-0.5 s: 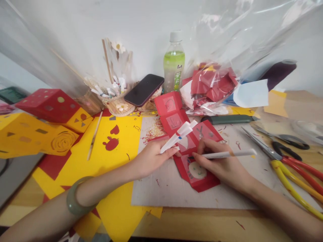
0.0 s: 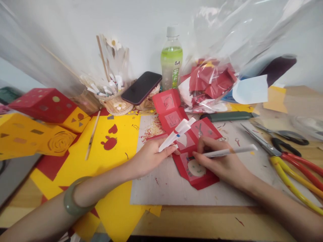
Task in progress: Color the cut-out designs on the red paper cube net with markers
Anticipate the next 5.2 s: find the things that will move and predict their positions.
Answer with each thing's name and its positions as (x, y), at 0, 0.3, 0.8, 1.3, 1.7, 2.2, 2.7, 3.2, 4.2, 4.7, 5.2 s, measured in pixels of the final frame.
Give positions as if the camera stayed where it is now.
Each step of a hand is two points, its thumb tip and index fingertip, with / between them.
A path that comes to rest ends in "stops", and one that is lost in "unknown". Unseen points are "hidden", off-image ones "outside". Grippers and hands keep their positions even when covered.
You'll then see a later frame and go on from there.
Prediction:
white marker with green tip: (225, 152) (226, 152) (227, 151) (224, 151) (224, 151) (224, 152) (224, 152) (226, 152) (239, 146) (232, 151) (231, 151)
right hand: (194, 154)/(204, 160) (194, 155)/(205, 161) (193, 152)/(201, 157) (191, 151)/(200, 157) (190, 152)/(198, 157) (190, 153)/(199, 158) (191, 154)/(200, 159) (191, 155)/(201, 160) (203, 145)/(212, 152) (200, 149)/(208, 156) (200, 150)/(208, 156)

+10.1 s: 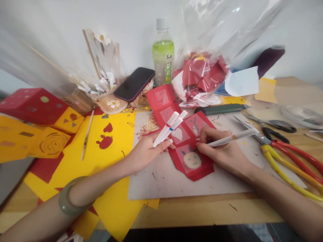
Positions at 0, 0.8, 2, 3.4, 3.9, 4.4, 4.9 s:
red paper cube net: (178, 134) (178, 134) (178, 134) (146, 151) (141, 146) (144, 149) (154, 139)
white marker with green tip: (228, 139) (228, 139) (229, 132) (133, 152) (148, 136) (159, 135) (258, 118)
bunch of white markers: (170, 128) (170, 128) (170, 130) hidden hidden hidden (142, 139)
right hand: (197, 144)/(209, 150) (196, 144)/(208, 150) (210, 122)/(210, 120) (100, 141)/(81, 149) (107, 133)/(95, 141) (111, 131)/(101, 138) (174, 108)/(176, 110)

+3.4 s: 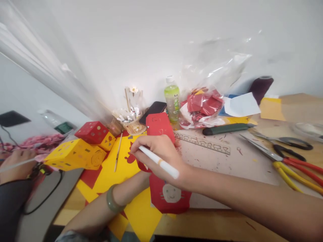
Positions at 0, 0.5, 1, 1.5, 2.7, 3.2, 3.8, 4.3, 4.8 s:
red paper cube net: (164, 161) (160, 158) (162, 160) (168, 155) (198, 159) stops
white marker with green tip: (156, 160) (165, 150) (172, 149) (225, 139) (252, 174) (250, 174) (264, 168) (265, 166) (288, 152)
bunch of white markers: hidden hidden hidden (160, 155) (186, 156) (185, 156) (185, 156) (176, 149) (169, 144)
right hand: (139, 152)/(131, 156) (141, 148)/(136, 152) (145, 147)/(140, 150) (180, 133)/(181, 134) (218, 172)/(231, 179) (217, 172)/(231, 179) (225, 159)/(239, 164) (229, 157)/(237, 160) (297, 136)/(282, 145)

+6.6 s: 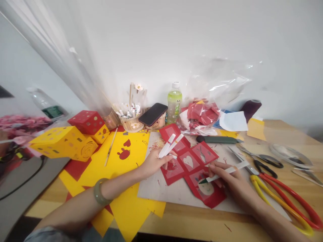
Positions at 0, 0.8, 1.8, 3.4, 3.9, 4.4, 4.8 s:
white marker with green tip: (225, 173) (222, 169) (199, 161) hidden hidden hidden hidden
bunch of white markers: (170, 146) (171, 148) (167, 145) (144, 137) (147, 136) (183, 130) (195, 134)
white marker with red tip: hidden hidden hidden hidden (135, 104) (191, 161) (242, 176)
left hand: (176, 155)/(176, 157) (179, 163)/(182, 162) (175, 158)/(176, 160) (150, 136)/(158, 146) (156, 138)/(159, 143) (198, 144)/(194, 148) (220, 145)/(215, 146)
right hand: (207, 164)/(211, 179) (208, 159)/(206, 167) (185, 151)/(184, 163) (125, 104)/(125, 100) (140, 76)/(145, 87) (201, 131)/(193, 133) (225, 175)/(228, 178)

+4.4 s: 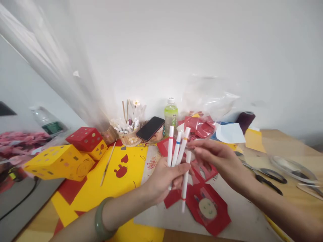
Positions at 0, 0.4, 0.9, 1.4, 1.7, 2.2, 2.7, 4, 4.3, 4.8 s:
bunch of white markers: (177, 148) (189, 151) (206, 163) (181, 162) (180, 161) (187, 174) stops
white marker with red tip: (186, 182) (238, 198) (262, 195) (278, 193) (244, 199) (235, 202) (232, 206) (234, 205) (243, 204) (239, 204)
left hand: (192, 163)/(189, 167) (213, 165)/(209, 164) (228, 187)/(226, 190) (187, 175)/(184, 182) (183, 172)/(182, 179) (186, 185)/(183, 192) (185, 183)/(181, 192) (185, 183)/(184, 188) (185, 184)/(183, 189) (185, 185)/(180, 192)
right hand: (194, 149)/(188, 150) (221, 197)/(225, 201) (232, 191)/(227, 193) (252, 184)/(245, 188) (214, 187)/(221, 204) (205, 196)/(217, 203) (204, 198)/(216, 207) (204, 195)/(217, 204) (209, 194)/(225, 204) (208, 195)/(222, 205)

